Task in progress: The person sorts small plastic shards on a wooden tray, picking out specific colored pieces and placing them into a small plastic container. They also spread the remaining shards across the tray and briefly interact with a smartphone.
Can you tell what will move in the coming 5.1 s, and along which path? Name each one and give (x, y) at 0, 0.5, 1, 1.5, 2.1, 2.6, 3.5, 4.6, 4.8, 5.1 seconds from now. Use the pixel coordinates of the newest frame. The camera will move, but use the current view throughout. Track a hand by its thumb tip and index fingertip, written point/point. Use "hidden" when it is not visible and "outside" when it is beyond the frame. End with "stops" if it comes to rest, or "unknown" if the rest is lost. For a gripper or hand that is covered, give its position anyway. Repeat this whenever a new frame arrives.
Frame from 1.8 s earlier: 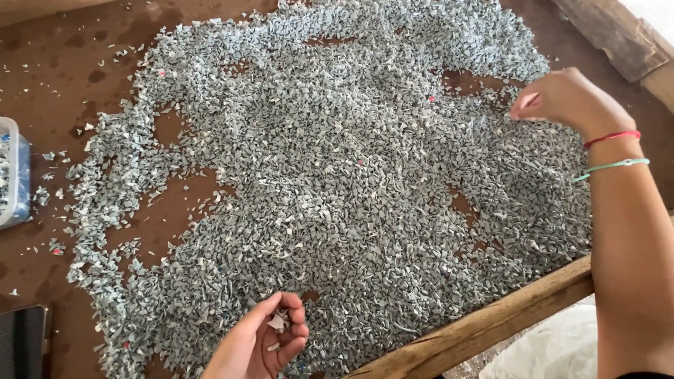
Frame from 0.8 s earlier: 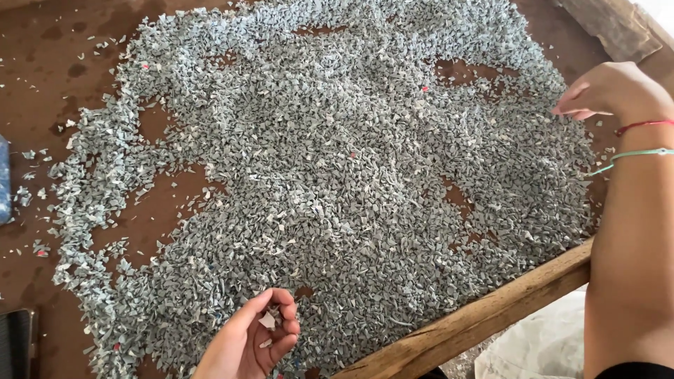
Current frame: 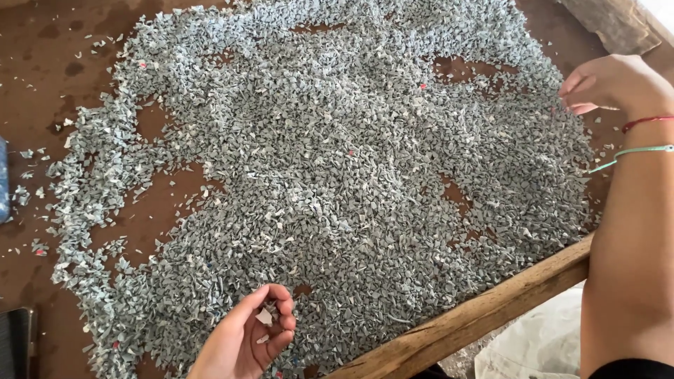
small handful of plastic shards: (265, 317) (265, 317) (265, 316) (300, 329) hidden hidden hidden hidden hidden hidden
left hand: (265, 285)/(287, 293) (264, 283)/(286, 294) (265, 283)/(287, 292) (288, 292)/(327, 299) (308, 300)/(325, 302) (270, 290)/(273, 312) outside/(1, 174) (30, 223)/(36, 220) (56, 205)/(71, 206) (91, 202)/(84, 212)
right hand: (565, 99)/(561, 101) (556, 113)/(561, 108) (565, 95)/(568, 98) (295, 315)/(303, 324) (304, 353)/(300, 344) (347, 280)/(361, 270) (372, 223)/(371, 215) (368, 236)/(366, 225) (362, 240)/(364, 232) (357, 245)/(364, 236)

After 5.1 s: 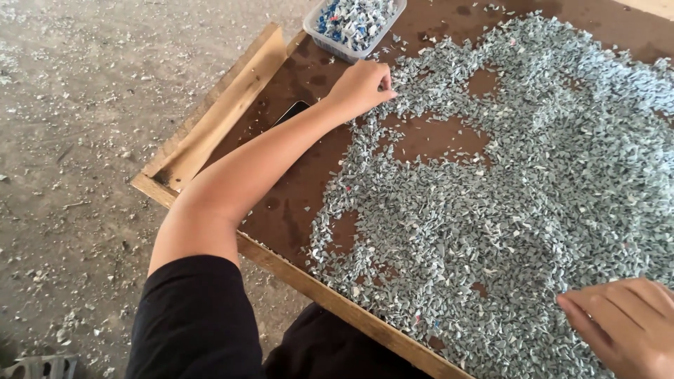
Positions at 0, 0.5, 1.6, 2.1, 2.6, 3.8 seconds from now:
left hand: (395, 92)/(387, 94) (388, 86)/(394, 86) (378, 51)/(376, 63) (410, 98)/(414, 120) (364, 166)/(364, 173) (391, 226)/(385, 230)

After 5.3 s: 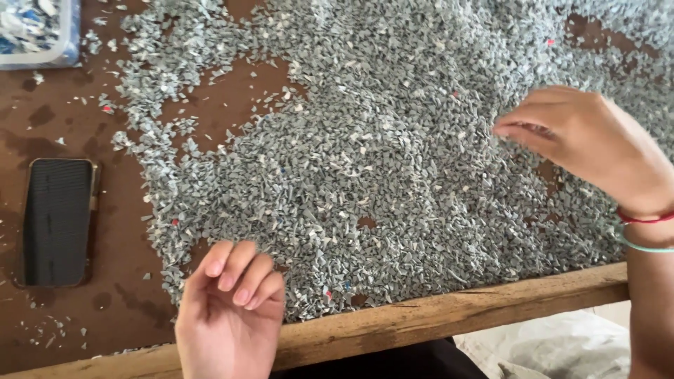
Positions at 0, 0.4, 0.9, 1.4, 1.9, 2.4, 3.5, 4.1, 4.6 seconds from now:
small handful of plastic shards: hidden hidden hidden hidden hidden hidden (311, 258) (330, 268) (315, 260)
left hand: (217, 259)/(210, 279) (214, 260)/(211, 284) (213, 258)/(210, 282) (213, 259)/(209, 283) (209, 260)/(206, 285) (218, 258)/(215, 280) (294, 237)/(311, 220) (309, 240)/(338, 214) (294, 242)/(314, 223)
right hand: (503, 145)/(494, 132) (416, 160)/(404, 132) (402, 145)/(403, 136) (440, 117)/(438, 110) (442, 144)/(437, 132) (441, 139)/(437, 129) (373, 201)/(365, 194) (354, 273)/(323, 258) outside/(617, 22)

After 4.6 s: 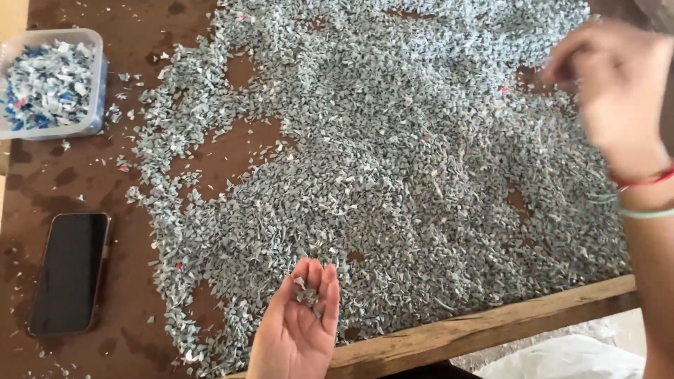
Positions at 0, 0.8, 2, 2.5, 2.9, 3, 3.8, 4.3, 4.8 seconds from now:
small handful of plastic shards: (307, 297) (2, 290) (346, 300) (215, 315) hidden hidden hidden hidden hidden
left hand: (287, 280)/(305, 261) outside (326, 278)/(362, 257) (200, 273)/(217, 262) (30, 90)/(41, 125) (25, 67)/(34, 95) (91, 258)/(65, 213) (15, 299)/outside (113, 307)/(20, 257)
right hand: (575, 56)/(539, 79) (458, 120)/(453, 110) (354, 326)/(343, 321) (406, 222)/(394, 214) (411, 226)/(392, 220) (414, 225)/(394, 219) (414, 246)/(393, 247) (413, 229)/(396, 231) (422, 215)/(404, 219)

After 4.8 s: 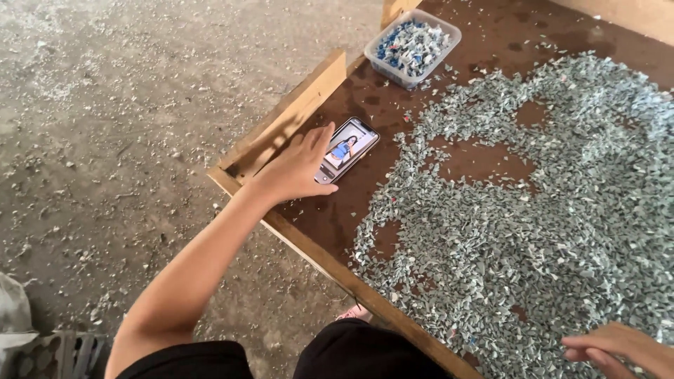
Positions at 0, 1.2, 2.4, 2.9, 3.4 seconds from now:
black smartphone: (344, 151) (319, 135) stops
pile of gray plastic shards: (548, 221) (601, 222) outside outside (673, 262)
left hand: (339, 190)/(333, 124) (548, 206)/(559, 183) outside (616, 356)/(658, 360) outside
right hand: (589, 351)/(565, 336) (569, 348)/(550, 338) unknown

